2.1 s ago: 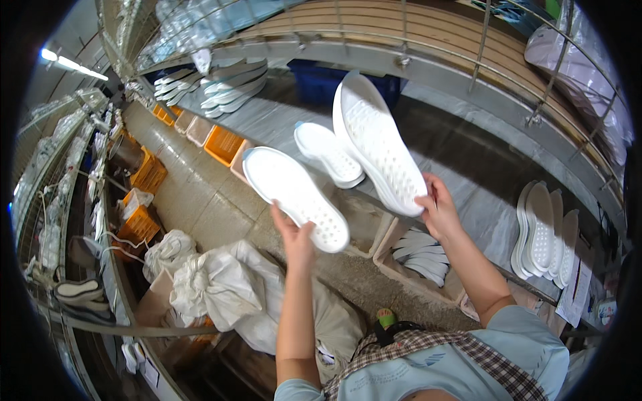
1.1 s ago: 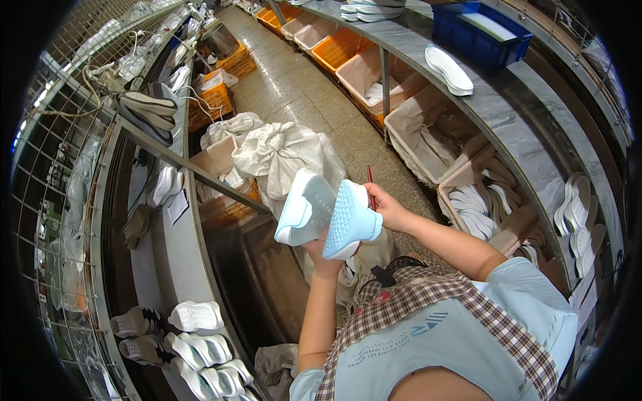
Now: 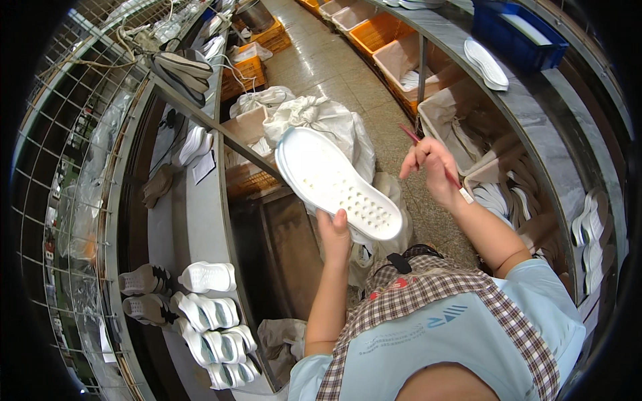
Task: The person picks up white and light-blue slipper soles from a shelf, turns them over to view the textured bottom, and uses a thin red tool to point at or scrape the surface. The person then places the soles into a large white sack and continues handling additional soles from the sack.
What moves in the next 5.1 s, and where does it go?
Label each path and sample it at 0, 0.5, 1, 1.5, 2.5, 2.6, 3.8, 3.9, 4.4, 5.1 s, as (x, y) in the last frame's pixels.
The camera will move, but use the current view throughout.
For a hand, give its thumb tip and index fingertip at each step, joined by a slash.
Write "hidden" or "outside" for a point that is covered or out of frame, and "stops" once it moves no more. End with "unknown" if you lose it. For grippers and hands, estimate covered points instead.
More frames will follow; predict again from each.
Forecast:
white and light-blue sole: (326, 190) (332, 207) (289, 241) (320, 285) (482, 60) (487, 58) (501, 49) stops
white and light-blue sole: (339, 183) (345, 200) (299, 224) (195, 274) hidden hidden (223, 261) hidden hidden hidden
thin red pen-like tool: (437, 163) (362, 158) hidden hidden (521, 94) (524, 90) hidden hidden (441, 270) (495, 366)
left hand: (343, 210)/(328, 190) (345, 226)/(337, 203) (308, 244)/(304, 233) (336, 282)/(329, 278) (429, 175)/(412, 158) (432, 178)/(419, 163) (421, 231)/(413, 225) (419, 234)/(412, 226) (406, 281)/(406, 271) (410, 311)/(406, 304)
right hand: (409, 164)/(416, 162) (341, 156)/(344, 154) (350, 230)/(355, 215) (216, 260)/(222, 252) (497, 99)/(505, 101) (503, 87)/(512, 91) (487, 61)/(485, 58) (478, 62)/(476, 57) (430, 257)/(434, 257) (497, 362)/(497, 358)

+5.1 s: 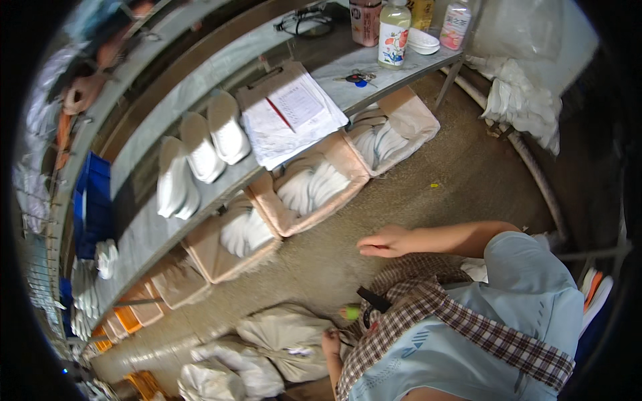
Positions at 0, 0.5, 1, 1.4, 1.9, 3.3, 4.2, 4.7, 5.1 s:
thin red pen-like tool: (375, 247) (423, 174) (444, 134) (439, 122) hidden (565, 87) (487, 213) (453, 85) (429, 40)
large white woven sack: (391, 130) (391, 130) (391, 130) (377, 130) (385, 129) (459, 225) (407, 327) (399, 295) (382, 291)
white and light-blue sole: (422, 41) (422, 41) (422, 41) (422, 41) (422, 41) (422, 41) (422, 41) (422, 41) (406, 35)
left hand: (338, 330)/(333, 331) (425, 292)/(418, 292) (455, 284)/(451, 287) (411, 195)/(404, 200) (379, 173)/(388, 178) unknown
right hand: (366, 252)/(364, 247) (424, 177)/(431, 176) (446, 138)/(453, 139) (435, 125)/(438, 127) (444, 112)/(449, 116) (566, 114)/(556, 112) (496, 232)/(497, 231) (449, 110)/(445, 112) (426, 46)/(428, 52)

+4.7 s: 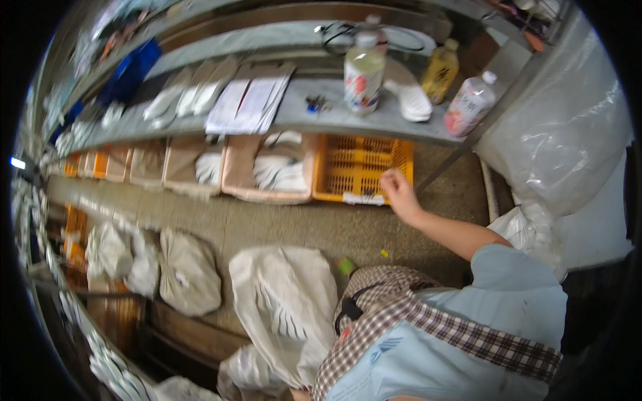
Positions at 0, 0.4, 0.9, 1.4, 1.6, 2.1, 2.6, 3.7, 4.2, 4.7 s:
thin red pen-like tool: (391, 157) (435, 110) (450, 194) (355, 246) (312, 265) (226, 277) hidden (148, 222) (123, 245) (131, 267)
large white woven sack: (284, 309) (273, 295) stops
white and light-blue sole: (407, 92) (406, 89) (403, 172) (239, 249) (212, 269) (153, 282) (119, 241) (100, 242) (103, 290) (107, 308)
left hand: (297, 367)/(300, 370) (259, 319)/(256, 317) (278, 270)/(273, 264) (224, 271)/(206, 247) (200, 292)/(181, 274) (134, 292)/(134, 283) (104, 267)/(108, 256) (89, 257)/(92, 259) (108, 292)/(109, 304) (107, 317)/(112, 328)
right hand: (381, 181)/(382, 182) (423, 113)/(429, 121) (438, 203)/(431, 209) (299, 233)/(298, 260) (263, 246)/(269, 273) (195, 264)/(199, 287) (155, 224)/(153, 237) (138, 235)/(136, 243) (126, 263)/(121, 257) (129, 278)/(133, 284)

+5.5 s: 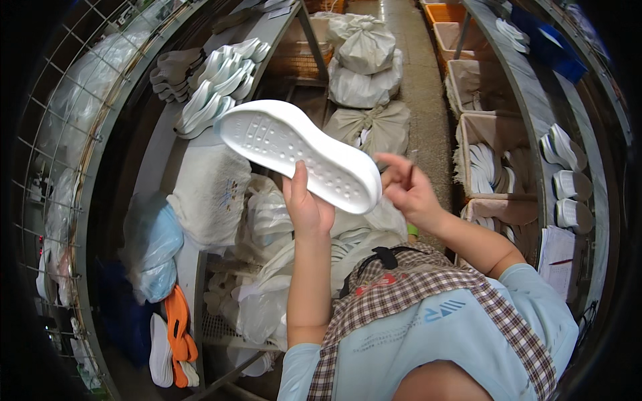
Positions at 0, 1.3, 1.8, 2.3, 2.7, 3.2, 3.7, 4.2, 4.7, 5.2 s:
thin red pen-like tool: (386, 170) (380, 215) (405, 261) (421, 303) (405, 326) (414, 304) (420, 288) (409, 271) (399, 266) (396, 264)
large white woven sack: (351, 241) (351, 241) (351, 241) (351, 241) (351, 241) (336, 258) (358, 282) (360, 281) (369, 269) (369, 269)
white and light-blue sole: (301, 155) (208, 277) (251, 293) (353, 349) (342, 383) (328, 290) (376, 334) (360, 316) (378, 304) (378, 304)
left hand: (298, 165)/(296, 146) (236, 279)/(261, 266) (267, 287)/(286, 285) (352, 345)/(349, 348) (345, 387)/(340, 393) (322, 293)/(316, 278) (379, 338)/(381, 337) (357, 320)/(354, 319) (336, 266)/(331, 257) (377, 277)/(384, 276)
right hand: (384, 185)/(376, 156) (362, 206)/(358, 218) (393, 250)/(386, 261) (415, 299)/(416, 295) (401, 330)/(402, 328) (348, 272)/(344, 262) (424, 297)/(421, 293) (411, 278)/(410, 271) (398, 274)/(399, 269) (395, 268)/(394, 267)

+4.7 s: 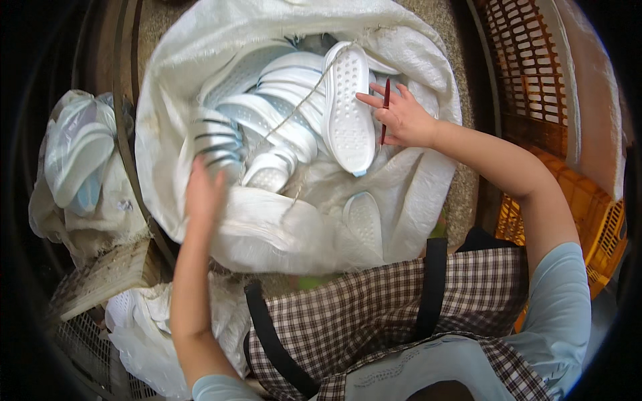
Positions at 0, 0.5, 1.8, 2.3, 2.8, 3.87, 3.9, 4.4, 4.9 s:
thin red pen-like tool: (385, 112) (381, 112) (393, 182) (390, 185) (385, 181) (396, 148) (400, 147) (410, 171) (409, 164)
white and light-blue sole: (349, 108) (348, 110) (336, 190) (340, 194) (338, 190) (344, 212) (344, 212) (348, 212) (302, 180)
left hand: (221, 176)/(202, 158) (336, 159)/(355, 150) (253, 140)/(277, 129) (254, 136)/(279, 128) (255, 133)/(281, 126) (310, 167)/(306, 161) (313, 169)/(309, 163) (338, 216)/(331, 204) (299, 196)/(293, 176)
right hand: (388, 134)/(388, 119) (376, 120)/(373, 117) (363, 190)/(367, 162) (360, 182)/(368, 165) (357, 177)/(364, 162) (397, 151)/(392, 147) (400, 153)/(394, 149) (416, 178)/(410, 174) (399, 206)/(392, 196)

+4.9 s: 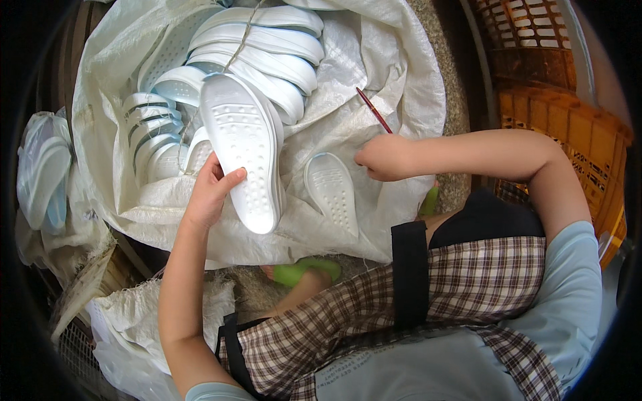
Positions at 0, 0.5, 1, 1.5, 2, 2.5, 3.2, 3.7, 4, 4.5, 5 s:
white and light-blue sole: (332, 193) (338, 198) (388, 103) (478, 73) (542, 48) hidden hidden hidden (383, 109) (341, 160) (352, 136)
white and light-blue sole: (244, 150) (242, 151) (238, 142) (229, 160) (195, 156) hidden hidden hidden (122, 111) (197, 173) (339, 178)
left hand: (244, 171)/(239, 149) (250, 170)/(238, 144) (234, 150)/(236, 136) (225, 144)/(256, 136) (215, 131)/(259, 122) unknown
right hand: (376, 171)/(367, 160) (342, 178)/(339, 165) (363, 16)/(338, 36) outside/(384, 15) outside unknown

